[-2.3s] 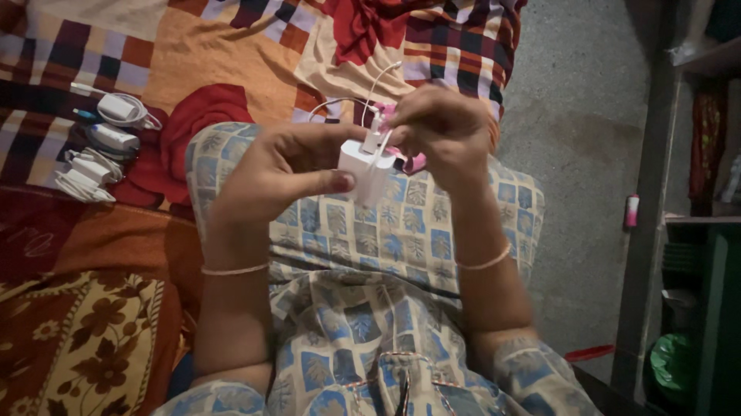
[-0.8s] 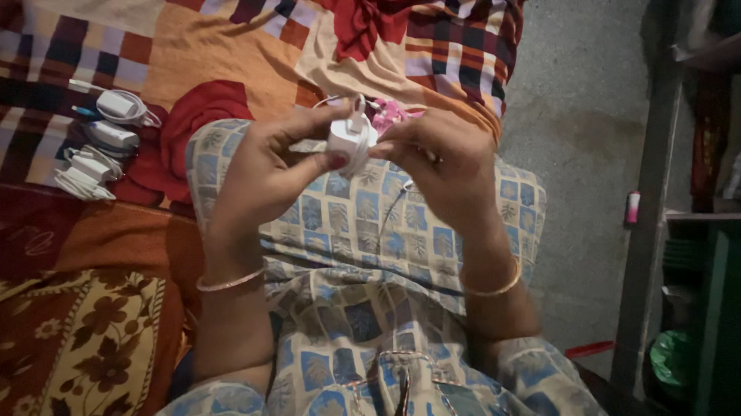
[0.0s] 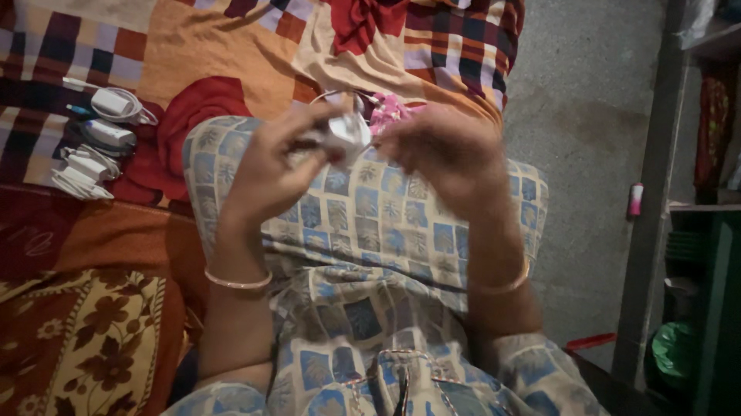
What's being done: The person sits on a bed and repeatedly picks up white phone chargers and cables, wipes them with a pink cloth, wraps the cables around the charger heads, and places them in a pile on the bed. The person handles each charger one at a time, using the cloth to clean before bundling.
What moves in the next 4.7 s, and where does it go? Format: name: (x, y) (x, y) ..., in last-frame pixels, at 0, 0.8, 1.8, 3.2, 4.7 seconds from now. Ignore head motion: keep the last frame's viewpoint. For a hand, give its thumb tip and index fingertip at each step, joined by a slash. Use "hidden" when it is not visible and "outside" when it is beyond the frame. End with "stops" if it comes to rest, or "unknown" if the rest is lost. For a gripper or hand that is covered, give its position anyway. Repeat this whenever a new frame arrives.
white charger with wrapped cable: (346, 135) (338, 108) (331, 129) (338, 137) (372, 141)
left hand: (320, 157)/(343, 112) (324, 118)/(319, 83) (312, 109)/(323, 72) (329, 129)/(329, 79) (385, 146)/(372, 98)
right hand: (393, 148)/(385, 137) (365, 146)/(365, 133) (368, 145)/(369, 135) (381, 139)/(410, 97) (398, 141)/(381, 145)

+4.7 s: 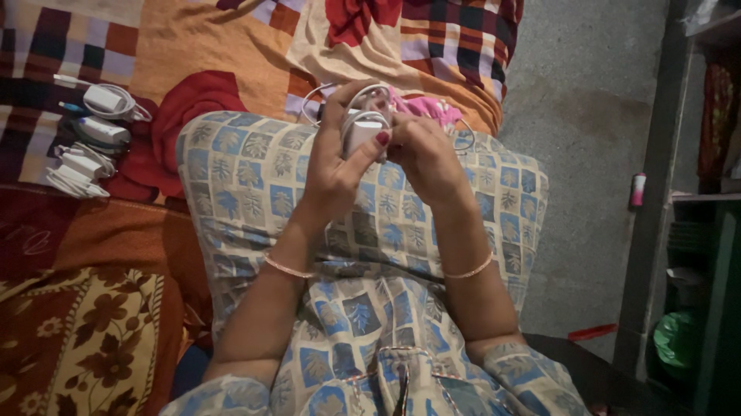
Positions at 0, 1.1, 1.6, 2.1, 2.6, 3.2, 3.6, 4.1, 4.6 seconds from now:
white charger with wrapped cable: (366, 132) (323, 116) (311, 118) (171, 111) (141, 150) (159, 145) stops
pink floral cloth: (424, 112) (424, 112) (424, 112) (424, 112) (417, 123) (445, 121) (512, 139) (393, 132) (450, 107)
white USB cable: (310, 99) (310, 99) (310, 99) (310, 99) (310, 99) (323, 119) (389, 140) (424, 207) (365, 143)
left hand: (381, 137)/(367, 86) (330, 109)/(321, 65) (322, 112)/(302, 67) (158, 96)/(155, 74) (150, 151)/(129, 128) (423, 122)/(432, 108) (350, 106)/(360, 91) (372, 142)/(381, 120) (276, 172)/(287, 157)
right hand: (395, 131)/(377, 135) (331, 176)/(331, 166) (343, 160)/(335, 153) (384, 126)/(399, 91) (390, 153)/(387, 115) (461, 172)/(465, 129) (590, 119)/(568, 102) (407, 140)/(401, 110) (496, 99)/(496, 83)

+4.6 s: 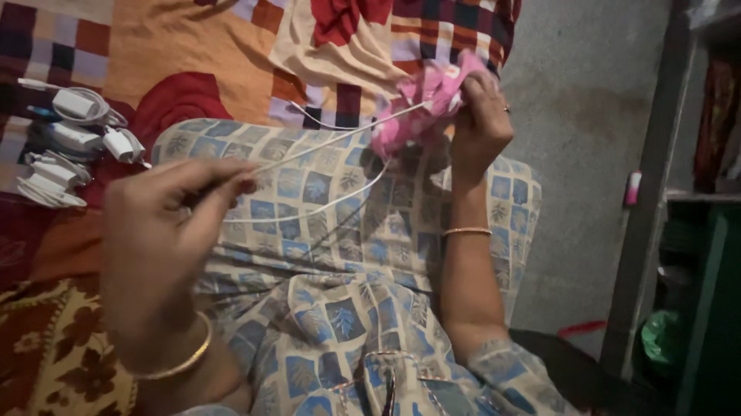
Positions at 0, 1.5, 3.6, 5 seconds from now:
pink floral cloth: (426, 106) (420, 130) (409, 161) (457, 162)
white USB cable: (313, 153) (359, 211) (277, 151) (189, 128)
left hand: (235, 179)/(247, 163) (370, 141)/(378, 119) (29, 128)/(69, 143) (81, 114)/(104, 112)
right hand: (469, 98)/(468, 82) (408, 132)/(404, 101) (407, 168)/(413, 146) (452, 171)/(465, 162)

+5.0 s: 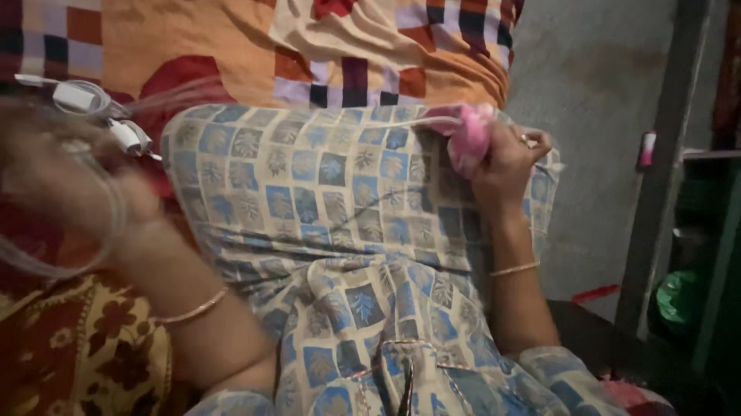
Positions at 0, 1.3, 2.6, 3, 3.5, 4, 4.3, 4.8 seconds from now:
pink floral cloth: (465, 135) (371, 164) (391, 126) (359, 123) (341, 112) (383, 147) (422, 135) (497, 66)
white USB cable: (174, 110) (243, 97) (351, 192) (365, 206) (382, 222) (320, 151) (284, 164) (225, 133)
left hand: (58, 100)/(84, 97) (177, 61)/(188, 83) (399, 114)/(382, 142) (403, 166)/(391, 180) (381, 145)/(376, 143) (375, 144)/(383, 117) (309, 87)/(337, 87) (184, 54)/(156, 78)
right hand: (461, 145)/(475, 134) (409, 125)/(377, 125) (411, 145)/(416, 110) (368, 136)/(388, 93) (370, 144)/(372, 92) (395, 144)/(389, 121) (442, 117)/(408, 108) (528, 89)/(502, 63)

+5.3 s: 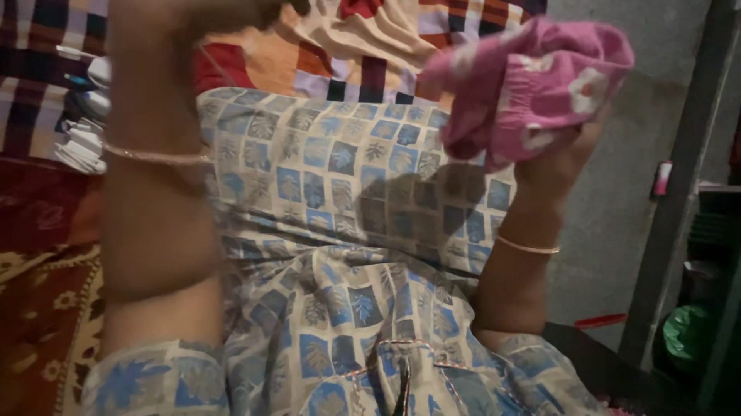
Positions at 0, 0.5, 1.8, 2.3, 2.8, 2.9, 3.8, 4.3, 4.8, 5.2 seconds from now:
pink floral cloth: (530, 92) (390, 127) (483, 53) (324, 198) (365, 76) (365, 76) (365, 76) (365, 76) (365, 76) (331, 84)
white USB cable: (220, 69) (315, 133) (325, 53) (224, 136) (314, 61) (309, 30) (245, 10) stops
bunch of wrapped chargers: (85, 116) (85, 116) (85, 116) (85, 116) (85, 116) (85, 116) (124, 115) (170, 45) (375, 4) (361, 3)
left hand: (338, 34)/(330, 38) (356, 30)/(359, 55) (269, 50)/(296, 69) (156, 95)/(169, 120) (253, 69)/(258, 59) (245, 34)/(244, 35) (130, 140)/(118, 137) (144, 59)/(162, 24) (366, 8)/outside (278, 12)/outside
right hand: (575, 80)/(554, 57) (414, 106)/(396, 96) (489, 49)/(493, 23) (306, 191)/(287, 167) (373, 98)/(356, 63) (361, 59)/(356, 50) (112, 86)/(112, 61) (200, 17)/outside (404, 16)/outside (358, 117)/(362, 86)

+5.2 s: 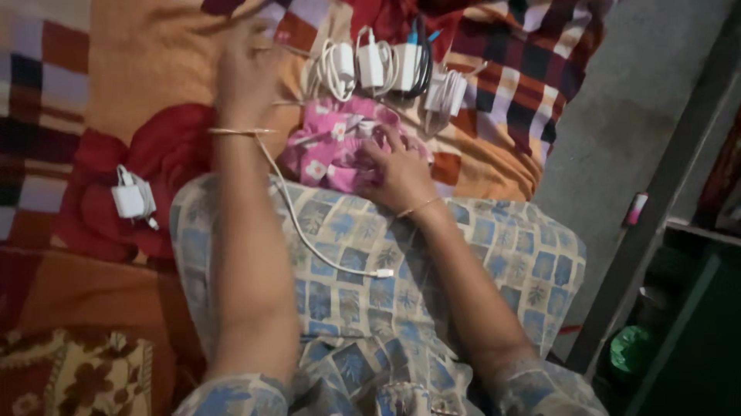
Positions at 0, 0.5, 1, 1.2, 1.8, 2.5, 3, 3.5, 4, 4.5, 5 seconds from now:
white charger with wrapped cable: (133, 199) (110, 169) (232, 156) (281, 151) (426, 135) (426, 135) (421, 128) (433, 152) (456, 194) stops
pink floral cloth: (342, 143) (441, 167) (493, 209) stops
white USB cable: (284, 191) (284, 191) (284, 191) (288, 137) outside (437, 402) (425, 292) (403, 275) (405, 377) outside (389, 385)
bunch of wrapped chargers: (391, 72) (391, 72) (391, 88) (399, 82) stops
left hand: (282, 51)/(256, 25) (149, 167)/(110, 145) (366, 145)/(325, 69) (313, 150)/(304, 129) (251, 288)/(281, 286) (373, 287)/(375, 280) (358, 290)/(366, 280) (360, 257)/(373, 226) (348, 239)/(359, 213) (404, 306)/(424, 301) (299, 227)/(331, 227)
right hand: (368, 177)/(375, 143) (462, 174)/(464, 156) (417, 111)/(443, 66) (440, 111)/(465, 51) (476, 257)/(459, 252) (426, 293)/(429, 243) (414, 132)/(416, 104) (430, 141)/(434, 112) (381, 282)/(382, 265) (434, 302)/(445, 297) (363, 311)/(360, 281)

